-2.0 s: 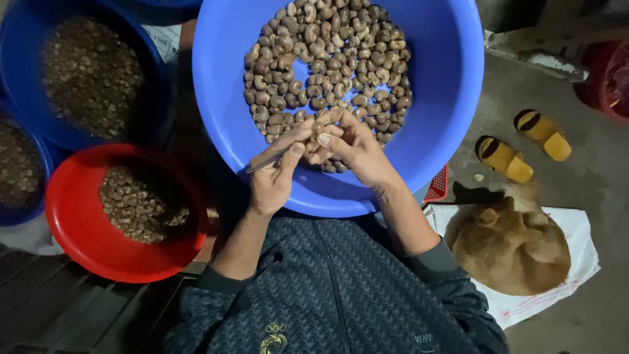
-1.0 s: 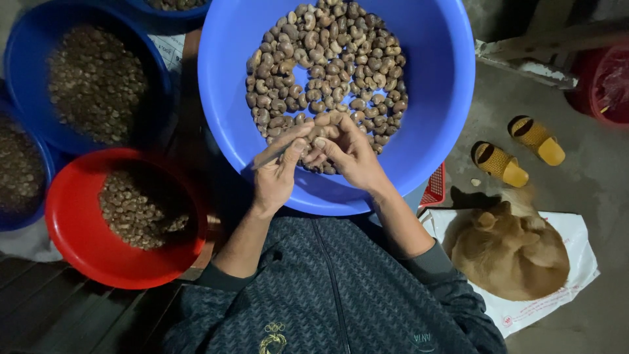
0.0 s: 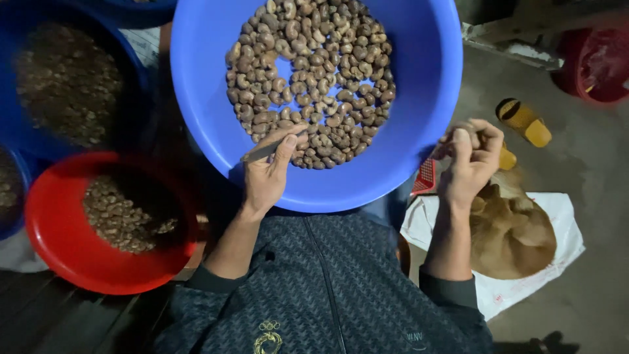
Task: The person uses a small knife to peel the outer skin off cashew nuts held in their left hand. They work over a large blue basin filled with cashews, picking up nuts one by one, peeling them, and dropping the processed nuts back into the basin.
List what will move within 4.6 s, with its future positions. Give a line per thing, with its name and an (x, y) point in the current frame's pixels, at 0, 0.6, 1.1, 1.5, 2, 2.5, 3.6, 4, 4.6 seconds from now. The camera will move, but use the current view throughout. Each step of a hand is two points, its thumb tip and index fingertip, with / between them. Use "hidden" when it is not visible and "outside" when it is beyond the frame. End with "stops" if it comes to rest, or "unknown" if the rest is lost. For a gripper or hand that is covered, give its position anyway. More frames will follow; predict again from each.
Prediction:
small metal knife: (271, 148) (273, 151) (279, 152) (274, 148) (269, 153) (263, 159) stops
small handful of brown cashews: hidden hidden hidden (327, 115) (307, 130) (308, 133) stops
right hand: (464, 129)/(476, 122) (456, 117)/(460, 104) (350, 101)/(349, 90) (322, 119)/(331, 110) (312, 140)/(301, 119) (306, 145)/(301, 117) (302, 153)/(310, 126) (301, 154)/(316, 127) (303, 148)/(312, 127)

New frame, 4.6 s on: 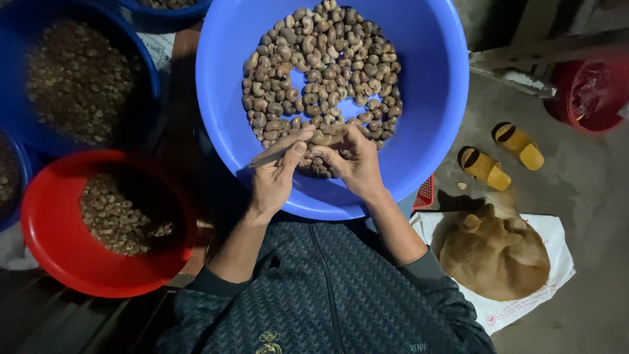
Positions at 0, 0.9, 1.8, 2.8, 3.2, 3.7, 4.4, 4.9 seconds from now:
right hand: (314, 151)/(324, 131) (313, 151)/(326, 137) (311, 155)/(311, 144) (488, 132)/(497, 122) (337, 131)/(336, 129) (332, 144)/(339, 128) (312, 154)/(314, 141) (310, 159)/(320, 148)

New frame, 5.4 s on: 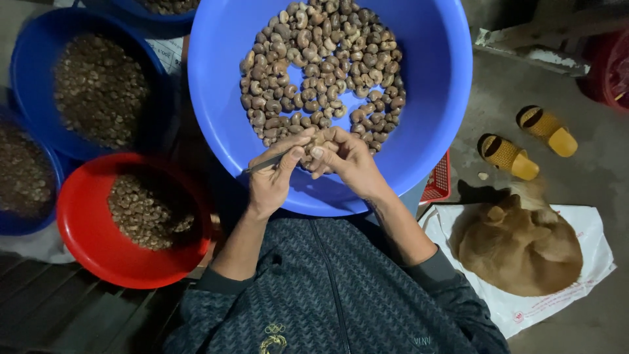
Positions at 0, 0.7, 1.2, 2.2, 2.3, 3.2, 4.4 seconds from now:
right hand: (315, 148)/(310, 143) (319, 142)/(319, 138) (312, 148)/(313, 144) (331, 139)/(324, 135) (327, 141)/(323, 137) (326, 146)/(325, 130) (318, 153)/(324, 141)

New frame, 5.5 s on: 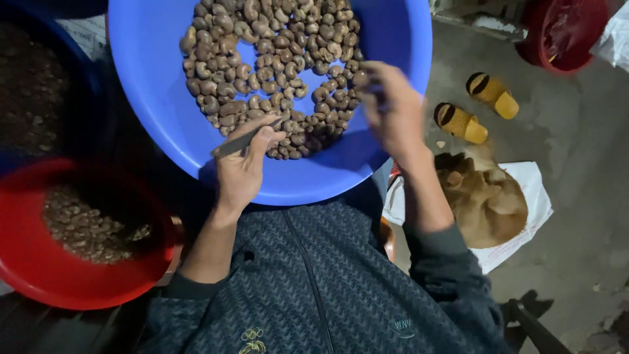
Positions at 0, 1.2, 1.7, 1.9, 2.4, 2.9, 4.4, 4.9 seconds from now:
small metal knife: (246, 141) (244, 148) (246, 153) (248, 156) (239, 154) stops
left hand: (265, 128)/(275, 118) (269, 135)/(282, 120) (271, 142)/(283, 132) (276, 143)/(288, 134) (266, 141)/(277, 129) (267, 141)/(277, 125) stops
right hand: (367, 87)/(363, 63) (283, 144)/(285, 113) (290, 146)/(292, 120) (292, 145)/(294, 120) (281, 151)/(290, 127) (279, 148)/(289, 121) (296, 139)/(287, 122) (301, 137)/(290, 118)

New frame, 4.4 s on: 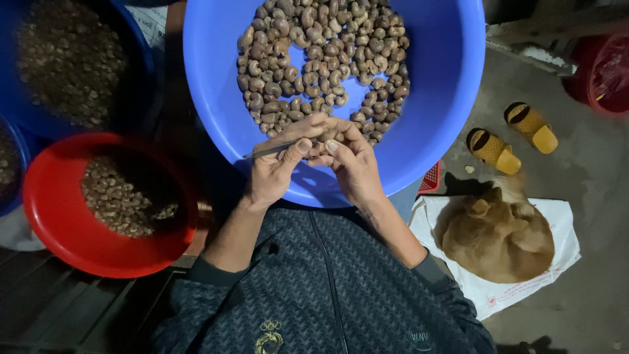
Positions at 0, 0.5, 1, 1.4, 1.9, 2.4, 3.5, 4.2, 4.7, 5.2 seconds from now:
small handful of brown cashews: (328, 136) (331, 133) (331, 129) (334, 131) (476, 138) hidden hidden hidden hidden hidden
small handful of brown cashews: hidden hidden hidden hidden hidden hidden (333, 125) (314, 135) stops
left hand: (311, 140)/(320, 123) (307, 140)/(319, 126) (307, 142)/(316, 125) (315, 144)/(326, 130) (306, 138)/(320, 125) (303, 135)/(318, 126) (297, 136)/(310, 125) (291, 140)/(306, 128) stops
right hand: (332, 143)/(325, 124) (338, 142)/(329, 121) (342, 137)/(325, 120) (337, 141)/(331, 123) (476, 134)/(480, 132) (473, 118)/(482, 106) (336, 124)/(332, 117) (315, 144)/(318, 124) stops

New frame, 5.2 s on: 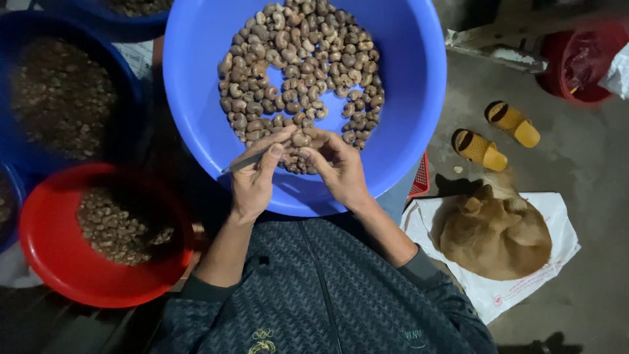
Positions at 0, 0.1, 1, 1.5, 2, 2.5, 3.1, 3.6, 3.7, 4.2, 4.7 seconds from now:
small handful of brown cashews: (301, 141) (305, 141) (307, 143) (306, 145) (307, 147) (305, 148) (301, 149) (306, 147) (308, 147) (308, 150) (449, 144)
left hand: (277, 147)/(288, 134) (282, 152)/(295, 139) (279, 149)/(294, 138) (281, 153)/(293, 143) (289, 157)/(302, 148) (281, 154)/(295, 146) (281, 156)/(293, 147) (286, 157)/(297, 143) (287, 155)/(297, 139) (286, 153)/(297, 142) (280, 149)/(291, 139)
right hand: (302, 152)/(305, 131) (304, 150)/(306, 132) (311, 152)/(309, 132) (307, 155)/(309, 134) (308, 153)/(307, 132) (308, 155)/(305, 138) (300, 155)/(298, 132) (308, 157)/(304, 131) (310, 156)/(306, 130) (308, 161)/(302, 135) (447, 142)/(453, 132)

